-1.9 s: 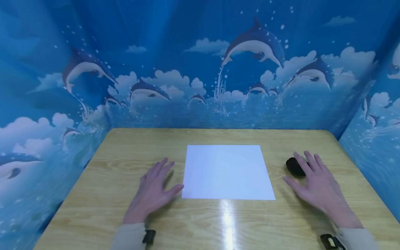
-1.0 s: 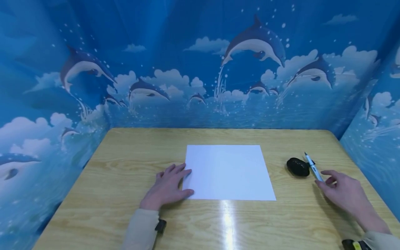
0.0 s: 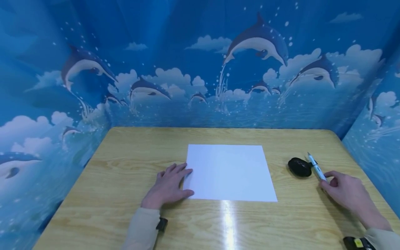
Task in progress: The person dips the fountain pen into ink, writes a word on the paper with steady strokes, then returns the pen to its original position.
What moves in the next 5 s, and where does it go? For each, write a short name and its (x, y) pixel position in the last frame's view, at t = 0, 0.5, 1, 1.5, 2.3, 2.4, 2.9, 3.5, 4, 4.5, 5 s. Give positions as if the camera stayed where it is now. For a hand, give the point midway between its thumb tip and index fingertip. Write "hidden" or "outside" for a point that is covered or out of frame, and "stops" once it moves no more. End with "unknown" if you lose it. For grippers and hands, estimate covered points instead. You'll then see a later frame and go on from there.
light blue fountain pen: (317, 169) (324, 175) (319, 175) (318, 172) (314, 170) (314, 170) (313, 172) (311, 172) (312, 171) (314, 170) (294, 165)
right hand: (323, 179) (330, 181) (326, 179) (322, 172) (312, 171) (311, 171) (308, 172) (301, 169) (299, 168) (301, 167) (281, 159)

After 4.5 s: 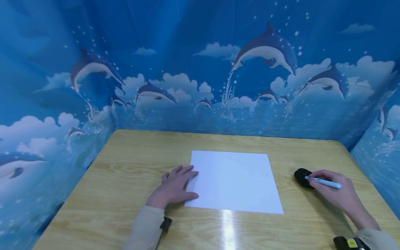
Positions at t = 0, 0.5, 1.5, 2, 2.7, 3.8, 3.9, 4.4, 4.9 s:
light blue fountain pen: (323, 181) (302, 175) (267, 169) (251, 167) (234, 164) (222, 163) stops
right hand: (308, 177) (287, 169) (253, 166) (240, 163) (224, 162) (212, 162) stops

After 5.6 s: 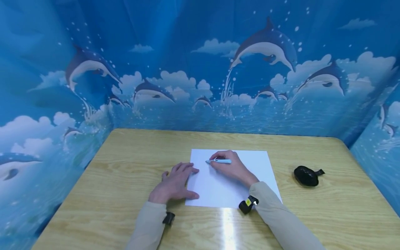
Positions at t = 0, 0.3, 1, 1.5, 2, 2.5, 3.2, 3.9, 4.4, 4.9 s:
light blue fountain pen: (219, 161) (219, 161) (221, 161) (222, 160) (223, 161) (226, 161) (227, 159) (221, 157) stops
right hand: (209, 161) (209, 161) (212, 161) (213, 161) (215, 162) (217, 162) (218, 160) (210, 159) stops

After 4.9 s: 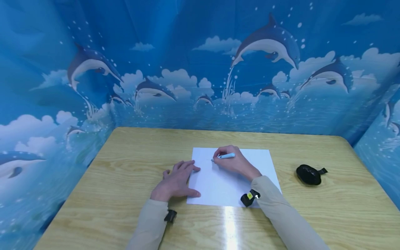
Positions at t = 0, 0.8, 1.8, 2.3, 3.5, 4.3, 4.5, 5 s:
light blue fountain pen: (224, 157) (230, 157) (238, 158) (242, 158) (253, 159) (260, 161) (262, 161) (267, 161)
right hand: (213, 159) (219, 160) (227, 160) (231, 160) (241, 160) (248, 160) (249, 161) (254, 161)

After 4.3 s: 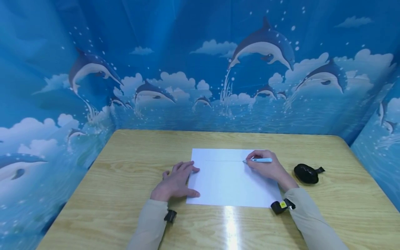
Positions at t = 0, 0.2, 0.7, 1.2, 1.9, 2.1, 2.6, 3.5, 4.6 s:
light blue fountain pen: (258, 160) (260, 160) (264, 161) (268, 162) (263, 157) (255, 154) (246, 151) (243, 149) (243, 150)
right hand: (246, 160) (248, 160) (252, 161) (256, 161) (251, 156) (244, 153) (235, 151) stops

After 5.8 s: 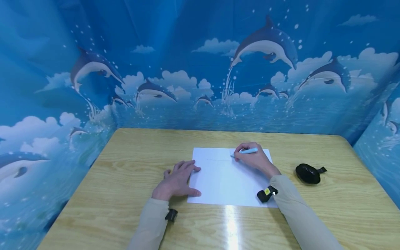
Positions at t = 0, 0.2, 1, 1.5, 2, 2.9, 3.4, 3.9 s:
light blue fountain pen: (245, 152) (245, 153) (243, 155) (244, 155) (244, 156) (243, 160) stops
right hand: (234, 154) (234, 154) (233, 157) (232, 158) (232, 159) (232, 163) (231, 165) (230, 167)

